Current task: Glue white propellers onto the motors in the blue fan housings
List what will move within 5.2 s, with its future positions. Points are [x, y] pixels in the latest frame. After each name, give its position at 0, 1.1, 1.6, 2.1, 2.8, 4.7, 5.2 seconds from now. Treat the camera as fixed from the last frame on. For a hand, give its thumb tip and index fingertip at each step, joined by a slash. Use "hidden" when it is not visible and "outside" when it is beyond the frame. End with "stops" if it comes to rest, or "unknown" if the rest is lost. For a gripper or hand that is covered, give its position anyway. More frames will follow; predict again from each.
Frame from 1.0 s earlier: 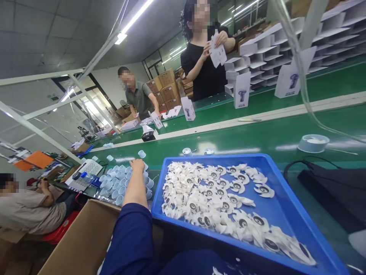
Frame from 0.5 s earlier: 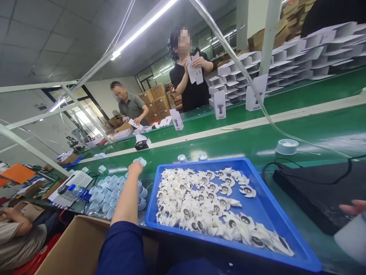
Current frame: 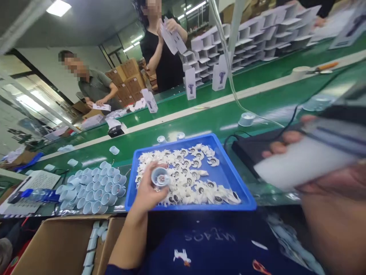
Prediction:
white glue dispenser with green cap: hidden [237, 148] [251, 134] [286, 145] [286, 145] [286, 145] [318, 128]
light blue fan housing: [161, 177] [204, 206] [189, 189] [150, 174] [150, 177] [169, 136] [169, 136]
light blue fan housing: [114, 150] [114, 150] [114, 150] [114, 150] [114, 150] [135, 143] [155, 165]
left hand: [165, 185]/[155, 164] [223, 214]/[208, 202] [198, 201]/[191, 175] [161, 175]/[153, 167] [161, 177]/[154, 169] [141, 140]/[139, 138] [160, 170]/[153, 157]

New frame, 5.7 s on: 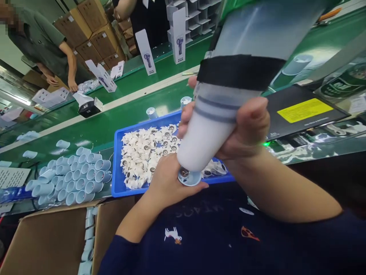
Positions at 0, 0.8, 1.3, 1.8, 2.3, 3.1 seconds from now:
white glue dispenser with green cap: [232, 88] [223, 102] [275, 99] [287, 107] stops
light blue fan housing: [189, 176] [193, 179] [150, 158] [129, 158] [122, 160] [166, 167]
left hand: [207, 184]/[191, 165] [209, 185]/[192, 170] [162, 162]/[147, 142] [142, 156]/[127, 147] [139, 158]/[121, 151] [177, 178]/[167, 154]
right hand: [260, 95]/[197, 106] [222, 120]/[193, 98] [284, 100]/[257, 78] [199, 161]/[194, 164] [197, 140]/[196, 142] [193, 154]/[183, 151]

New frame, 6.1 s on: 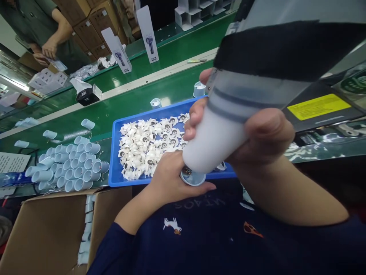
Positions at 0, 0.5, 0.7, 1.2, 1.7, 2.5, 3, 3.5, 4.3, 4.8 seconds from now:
white glue dispenser with green cap: [252, 84] [247, 71] [299, 89] [308, 103] [308, 103] [308, 103] [308, 103] [324, 107] hidden hidden
light blue fan housing: [193, 176] [193, 171] [131, 146] [120, 149] [120, 152] [169, 160] [131, 103] [152, 103] stops
light blue fan housing: [88, 123] [88, 123] [88, 123] [88, 123] [88, 123] [88, 123] [88, 123] [94, 121] [187, 177] [182, 170]
left hand: [219, 185]/[198, 169] [203, 184]/[190, 151] [150, 149]/[135, 134] [135, 146]/[123, 140] [136, 157]/[121, 140] [179, 168]/[172, 148] [145, 96]/[141, 91] [99, 102]/[95, 97] [205, 183]/[193, 165] [195, 186]/[188, 156]

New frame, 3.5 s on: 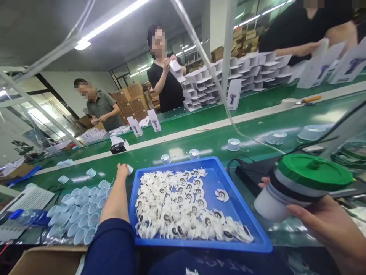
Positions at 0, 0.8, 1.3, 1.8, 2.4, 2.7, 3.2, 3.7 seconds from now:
white glue dispenser with green cap: [295, 186] [214, 177] [231, 170] [267, 181] stops
light blue fan housing: [129, 170] [206, 237] [201, 229] [150, 201] [145, 205] [151, 202] [166, 211] [181, 212]
left hand: [134, 156]/[132, 151] [225, 248]/[211, 224] [216, 251]/[205, 214] [158, 203]/[150, 192] [155, 205]/[147, 194] [162, 205]/[152, 192] [177, 225]/[168, 198] [192, 223]/[187, 200]
right hand: [279, 197]/[276, 183] [219, 184]/[205, 178] [238, 170]/[223, 151] [210, 199]/[204, 194] [217, 197]/[211, 198] [207, 197]/[206, 196] [198, 202]/[193, 200] [189, 216]/[184, 210]

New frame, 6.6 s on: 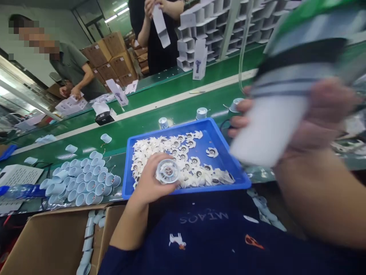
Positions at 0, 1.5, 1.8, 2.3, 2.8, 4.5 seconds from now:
white glue dispenser with green cap: [286, 88] [271, 130] [271, 130] [271, 130] [271, 130] [273, 93]
light blue fan housing: [167, 172] [143, 168] [141, 172] [155, 173] [171, 173] [170, 117]
light blue fan housing: [106, 138] [106, 138] [106, 138] [106, 138] [106, 138] [175, 148]
white propeller: hidden hidden hidden [180, 161] [181, 171] hidden
left hand: [174, 182]/[169, 160] [153, 168]/[144, 161] [153, 170]/[143, 162] [163, 182]/[155, 162] [182, 184]/[175, 163] [173, 169]/[171, 150]

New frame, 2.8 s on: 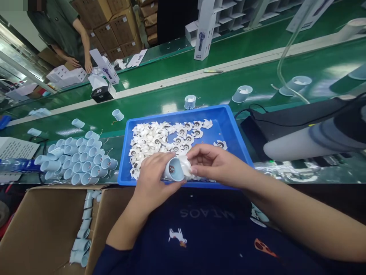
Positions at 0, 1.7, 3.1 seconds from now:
white glue dispenser with green cap: [323, 139] outside [325, 117]
light blue fan housing: [174, 169] [182, 98] [182, 98]
light blue fan housing: [118, 115] [174, 152] [149, 147]
left hand: [184, 179]/[178, 155] [176, 161]/[175, 140] [161, 147]/[151, 138]
right hand: [188, 173]/[186, 162] outside/[273, 81] [210, 157]/[208, 154]

